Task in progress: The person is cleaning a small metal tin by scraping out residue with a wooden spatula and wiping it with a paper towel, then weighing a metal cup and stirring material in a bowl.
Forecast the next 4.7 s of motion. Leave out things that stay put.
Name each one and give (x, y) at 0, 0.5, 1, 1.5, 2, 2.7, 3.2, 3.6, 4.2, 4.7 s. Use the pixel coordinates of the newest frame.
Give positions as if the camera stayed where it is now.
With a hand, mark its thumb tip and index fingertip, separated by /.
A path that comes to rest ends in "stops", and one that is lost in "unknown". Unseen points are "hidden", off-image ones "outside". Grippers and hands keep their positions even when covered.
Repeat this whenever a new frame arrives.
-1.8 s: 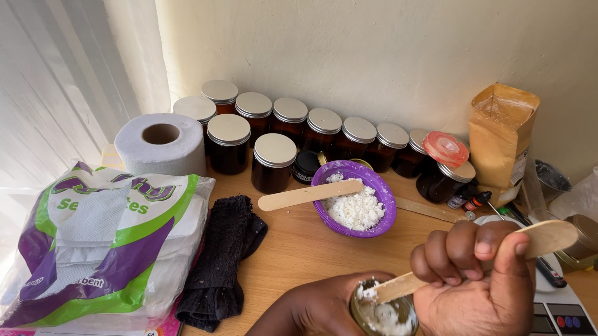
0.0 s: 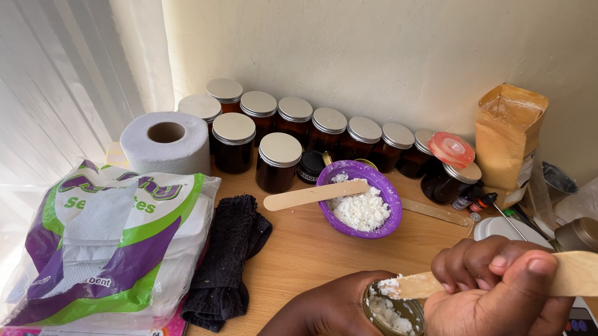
small gold metal tin: (393, 309) (394, 296) (391, 302) (388, 315) (387, 296) (386, 288) (397, 302) (395, 300) (397, 299) (390, 314)
wooden spatula with white residue on its tip: (486, 280) (504, 274) (499, 277) (472, 270) (504, 280) (502, 274) (501, 275) (497, 275) (498, 288) (486, 281)
left hand: outside/(416, 298) (385, 326)/(392, 268) (390, 335)/(405, 284) (425, 303)/(410, 277) (390, 334)/(391, 273) (400, 331)/(391, 271) (396, 335)/(401, 282) (399, 334)/(402, 277) (403, 335)/(405, 277) outside/(415, 300)
right hand: (545, 256)/(498, 273) (562, 245)/(518, 267) (556, 252)/(506, 272) (535, 229)/(501, 264) (578, 259)/(519, 278) outside/(545, 272) (561, 245)/(505, 272) (559, 249)/(502, 271) (572, 277)/(506, 281) (555, 250)/(501, 274)

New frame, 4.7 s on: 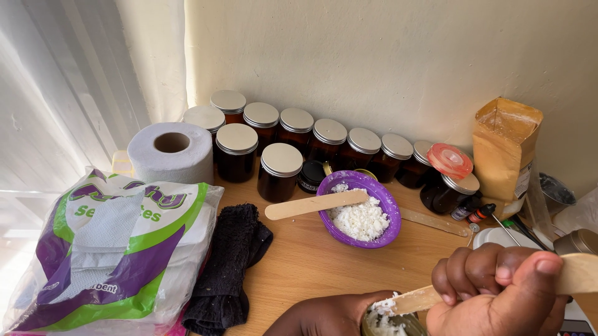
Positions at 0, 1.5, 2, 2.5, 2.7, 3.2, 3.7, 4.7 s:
small gold metal tin: (392, 321) (388, 322) (389, 310) (390, 320) (391, 307) (388, 310) (385, 317) (384, 315)
wooden spatula with white residue on its tip: (486, 287) (487, 297) (500, 291) (481, 280) (504, 283) (491, 304) (456, 278) (455, 291)
left hand: outside/(417, 308) (395, 321)/(409, 303) outside/(413, 297) outside/(402, 309) outside/(397, 283) outside/(402, 296) outside/(408, 305) outside/(399, 297)
right hand: (551, 256)/(501, 280) (560, 286)/(495, 295) (586, 273)/(518, 285) (557, 241)/(516, 275) (574, 252)/(524, 280) (500, 278)/(475, 302) (486, 242)/(463, 282) (495, 265)/(463, 302)

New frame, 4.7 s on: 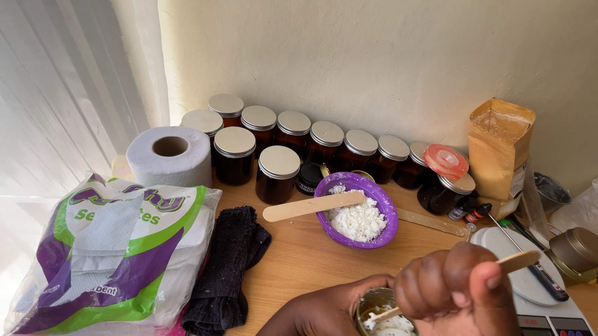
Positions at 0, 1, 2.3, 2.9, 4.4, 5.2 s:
small gold metal tin: (385, 315) (395, 317) (352, 257) (335, 244) (337, 239) (374, 202)
wooden spatula with white residue on its tip: (453, 288) (477, 300) (420, 254) (409, 252) (392, 263) (409, 246)
left hand: outside/(399, 297) (407, 319)/(405, 315) (367, 276)/(351, 232) (354, 255)/(317, 226) (344, 262)/(330, 213) (370, 227)/(385, 169)
right hand: (491, 263)/(461, 300) (479, 291)/(467, 317) (458, 221)/(442, 243) (438, 239)/(424, 237) (415, 277)/(424, 263) (430, 273)/(424, 258)

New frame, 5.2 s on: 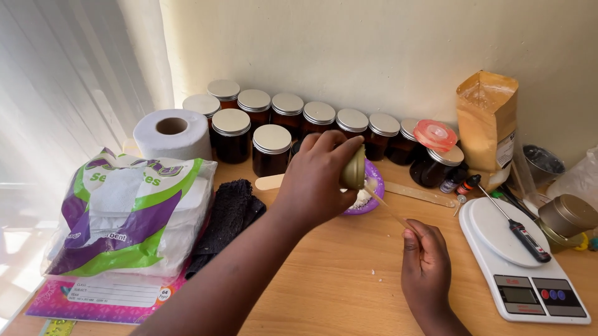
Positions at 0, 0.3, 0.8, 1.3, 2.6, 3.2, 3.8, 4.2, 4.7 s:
small gold metal tin: (352, 168) (365, 158) (360, 164) (360, 163) (336, 147) (351, 161) (351, 157) (323, 140) (328, 153)
wooden spatula with white residue on its tip: (391, 211) (393, 206) (388, 210) (392, 207) (381, 194) (383, 207) (383, 213) (381, 198) (399, 187)
left hand: (349, 191)/(361, 137) (358, 180)/(373, 134) (341, 179)/(353, 145) (331, 175)/(357, 146) (341, 130)/(339, 152) (368, 154)/(344, 172) (352, 153)/(365, 154) (319, 129)/(324, 143) (324, 148)/(330, 140)
right hand: (409, 234)/(405, 222) (405, 233)/(400, 225) (398, 230)/(393, 226) (404, 229)/(396, 226) (410, 232)/(409, 213) (406, 234)/(402, 211) (398, 247)/(378, 226) (402, 232)/(396, 219) (423, 229)/(422, 215)

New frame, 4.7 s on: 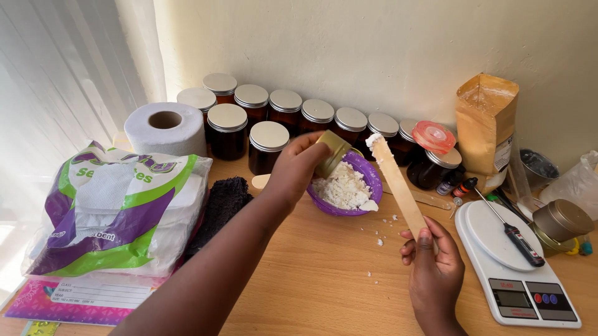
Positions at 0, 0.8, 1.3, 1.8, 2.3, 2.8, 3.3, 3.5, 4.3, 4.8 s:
small gold metal tin: (330, 154) (349, 155) (343, 137) (326, 210) (303, 228) (306, 219) (299, 228) stops
wooden spatula with white residue on its tip: (400, 189) (396, 203) (393, 196) (388, 199) (400, 196) (425, 188) (439, 208) (432, 222) (437, 217) (402, 198)
left hand: (327, 149)/(332, 140) (346, 161)/(359, 132) (335, 144)/(352, 114) (316, 178)/(328, 200) (303, 203)/(288, 229) (322, 209)/(302, 194) (372, 264)/(360, 276) (370, 265)/(355, 277) (373, 274)/(358, 283) (372, 272)/(360, 281)
right hand: (423, 233)/(422, 218) (421, 232)/(419, 212) (424, 231)/(417, 214) (418, 231)/(412, 215) (427, 231)/(421, 215) (426, 230)/(435, 226) (458, 236)/(456, 217) (462, 243)/(459, 220) (465, 225)/(463, 214) (414, 200)/(419, 196)

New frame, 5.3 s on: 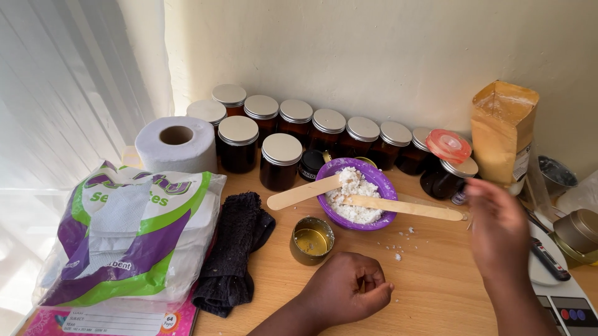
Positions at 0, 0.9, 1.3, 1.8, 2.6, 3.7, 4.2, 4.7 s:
left hand: (392, 288)/(378, 298) (380, 276)/(355, 290) (382, 275)/(356, 290) (378, 273)/(353, 287) stops
right hand: (467, 196)/(465, 184) (380, 263)/(378, 258) (436, 254)/(432, 248) (440, 250)/(431, 240) (451, 245)/(454, 245) (429, 268)/(417, 269) (380, 252)/(375, 253) (408, 280)/(392, 276)

